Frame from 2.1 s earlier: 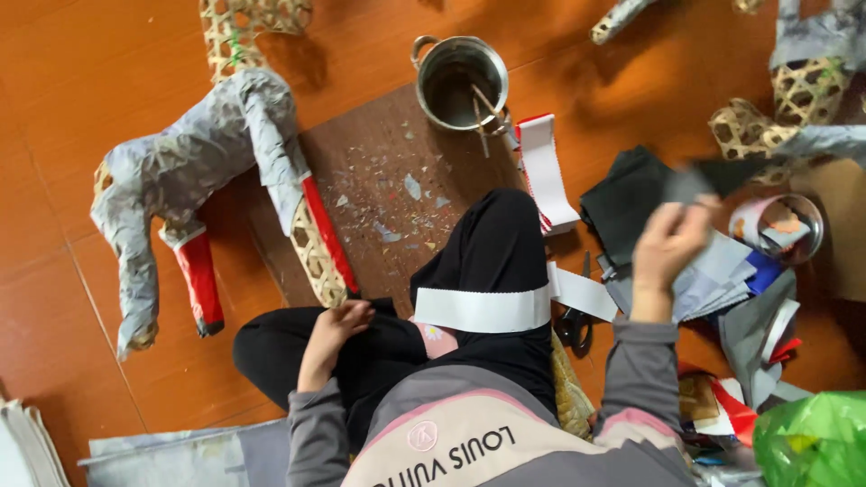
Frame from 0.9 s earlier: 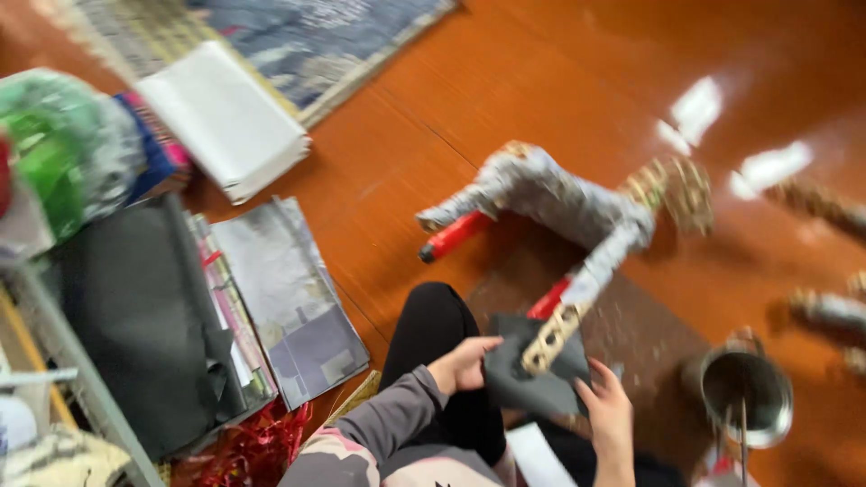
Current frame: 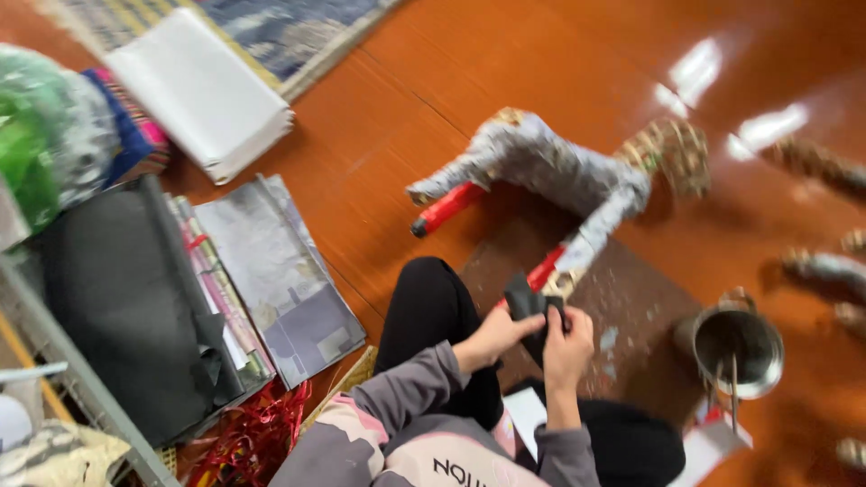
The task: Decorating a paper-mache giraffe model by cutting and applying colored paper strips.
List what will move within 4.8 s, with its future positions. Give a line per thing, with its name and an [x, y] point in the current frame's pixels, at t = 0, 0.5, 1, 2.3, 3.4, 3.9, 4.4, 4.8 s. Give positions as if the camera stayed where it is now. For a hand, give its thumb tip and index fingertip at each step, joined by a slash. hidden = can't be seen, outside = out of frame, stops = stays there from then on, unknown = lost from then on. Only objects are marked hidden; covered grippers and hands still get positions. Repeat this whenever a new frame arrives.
dark grey paper square: [533, 317] [538, 311] [545, 335] [538, 312] [535, 320] stops
red and white paper strip: [528, 417] [528, 417] [528, 417] [528, 417] [618, 477] [730, 357] [722, 427] [715, 379]
left hand: [546, 321]/[539, 306] [564, 299]/[544, 280] [565, 313]/[552, 279] [573, 320]/[561, 299] [558, 325]/[549, 307] [554, 322]/[548, 304] [557, 320]/[551, 302] [553, 289]/[554, 296]
right hand: [555, 311]/[559, 313] [555, 299]/[556, 300] [578, 330]/[572, 318] [552, 299]/[560, 301] [563, 415]/[569, 407] [750, 341]/[746, 344] [694, 314]/[706, 318] [629, 334]/[640, 310]

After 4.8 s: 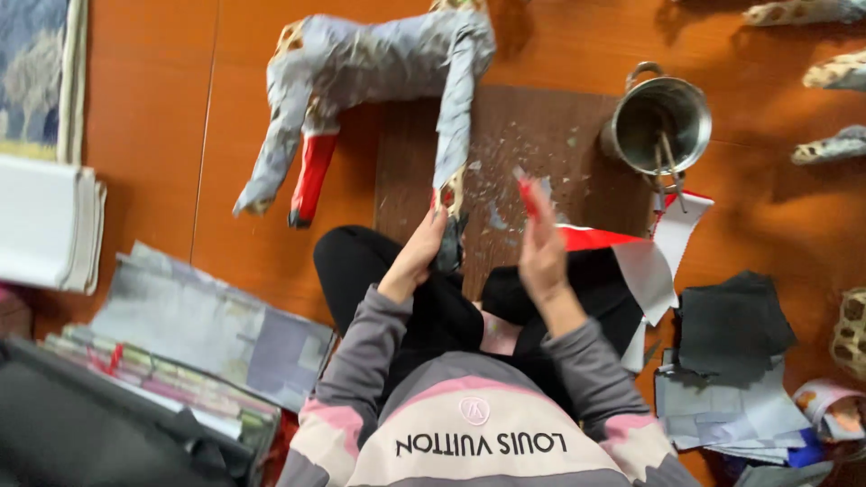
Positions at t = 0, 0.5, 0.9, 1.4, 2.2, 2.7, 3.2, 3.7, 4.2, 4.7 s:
dark grey paper square: [451, 246] [449, 252] [447, 258] [444, 265] stops
red and white paper strip: [606, 243] [520, 267] [534, 262] [547, 253] [551, 247] [552, 259] [437, 205] [431, 221] [439, 143] [495, 205]
left hand: [447, 208]/[456, 210] [391, 237]/[421, 243] [427, 233]/[428, 236] [422, 226]/[428, 237] [471, 244]/[436, 215] [468, 243]/[441, 217] [416, 207]/[362, 182] [432, 231]/[431, 222] [512, 158]/[480, 127] [467, 217]/[437, 193]
right hand: [531, 216]/[529, 188] [434, 254]/[418, 234] [464, 293]/[455, 301] [464, 244]/[473, 240] [458, 238]/[462, 239] [436, 209]/[434, 223] [430, 208]/[434, 222] [428, 208]/[434, 209] [441, 227]/[470, 202] [470, 210]/[464, 227]

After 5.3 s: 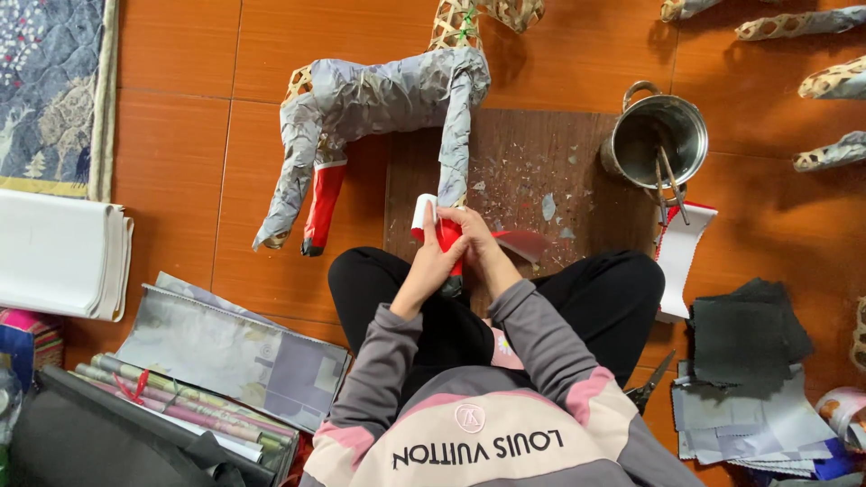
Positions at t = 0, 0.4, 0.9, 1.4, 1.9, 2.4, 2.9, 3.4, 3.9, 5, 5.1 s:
red and white paper strip: [447, 233] [439, 150] [460, 199] [460, 206] [430, 193] [456, 195] [447, 222] [447, 207] [459, 214] [452, 212] [450, 210]
wooden glue stick: [660, 192] [660, 192] [660, 192] [660, 192] [660, 192] [660, 192] [660, 192] [660, 192] [661, 175] [483, 172] [465, 152]
left hand: [468, 234]/[426, 199] [485, 165]/[481, 151] [463, 209]/[431, 186] [463, 216]/[438, 185] [423, 137]/[392, 103] [479, 179]/[439, 158] [472, 194]/[441, 162] [430, 143]/[395, 100] [459, 150]/[420, 98] [447, 142]/[447, 99] [446, 145]/[447, 100]
right hand: [432, 211]/[438, 211] [443, 229]/[460, 194] [498, 196]/[505, 194] [441, 179]/[445, 187] [440, 178]/[452, 162] [469, 176]/[468, 189] [456, 157]/[449, 164] [442, 108]/[435, 138] [647, 186]/[647, 192] [503, 194]/[500, 176] [488, 192]/[483, 172]

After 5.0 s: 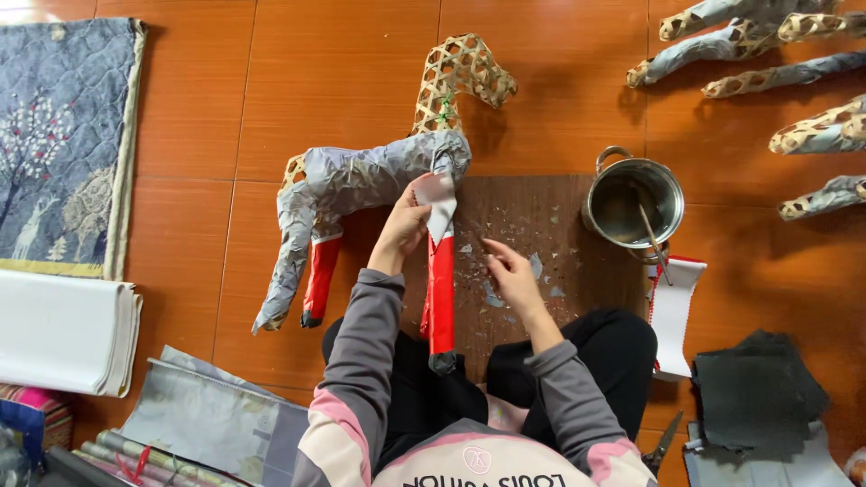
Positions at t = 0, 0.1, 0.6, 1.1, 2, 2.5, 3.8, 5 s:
paper-mache giraffe model: [375, 176] [373, 176] [374, 178] [373, 175] [375, 174] [374, 175] [376, 176] [438, 153]
red and white paper strip: [441, 277] [439, 275] [442, 279] [441, 279] [443, 278] [440, 284] [442, 302] [549, 214]
wooden glue stick: [468, 238] [450, 221] [446, 224] [647, 243] stops
left hand: [433, 212]/[431, 174] [432, 215]/[430, 174] [431, 221]/[433, 180] [457, 199]/[445, 168] [458, 233]/[427, 211] [450, 236]/[415, 208] [452, 215]/[433, 183] [348, 325]/[346, 317]
right hand: [490, 258]/[485, 241] [474, 257]/[468, 238] [474, 255]/[463, 242] [621, 249]/[607, 237] [460, 234]/[465, 249] [437, 209]/[435, 214] [415, 303]/[435, 273] [582, 229]/[591, 215]

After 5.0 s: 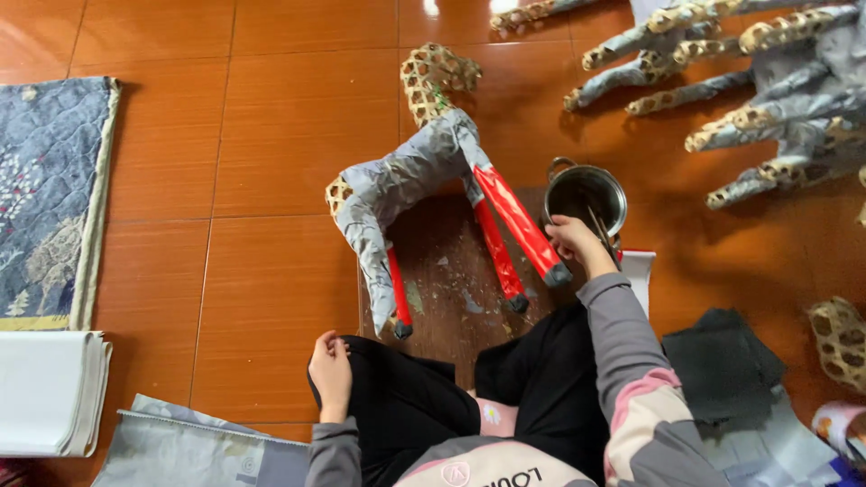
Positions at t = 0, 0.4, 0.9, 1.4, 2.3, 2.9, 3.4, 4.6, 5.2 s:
red and white paper strip: [517, 221] [517, 221] [511, 210] [504, 199] [500, 205] [516, 217] stops
dark grey paper square: [720, 363] [720, 363] [720, 363] [720, 363] [720, 363] [720, 363] [720, 363] [794, 391] [431, 361]
left hand: [337, 335]/[335, 329] [342, 327]/[345, 321] [341, 328]/[343, 322] [342, 328]/[344, 322] [341, 328]/[344, 322] [341, 323]/[343, 318] [390, 339]/[392, 334] [480, 372]/[484, 365] [411, 362]/[417, 360]
right hand: [546, 226]/[553, 215] [481, 168]/[486, 153] [469, 161]/[478, 164] [470, 159]/[485, 144] [470, 160]/[486, 155] [489, 145]/[503, 142] [743, 351]/[738, 349] [746, 399]/[730, 410] [450, 348]/[456, 324]

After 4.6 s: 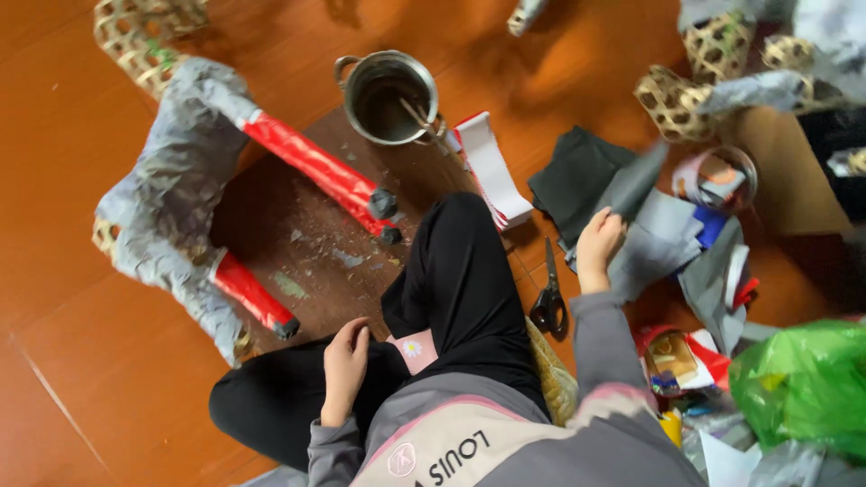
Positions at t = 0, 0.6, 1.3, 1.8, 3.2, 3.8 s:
paper-mache giraffe model: [176, 183] [176, 183] [176, 183] [174, 173] [204, 178] [187, 191]
dark grey paper square: [633, 183] [320, 347] [243, 349] [206, 365] [284, 323] [253, 338]
left hand: [366, 331]/[369, 321] [308, 355]/[316, 348] [219, 361]/[245, 344] [217, 360]/[213, 354] [262, 308]/[242, 302] [245, 313]/[236, 304]
right hand: [602, 212]/[596, 227] [325, 328]/[321, 301] [261, 361]/[210, 322] [195, 344]/[211, 334] [298, 354]/[296, 329] [244, 334]/[238, 309]

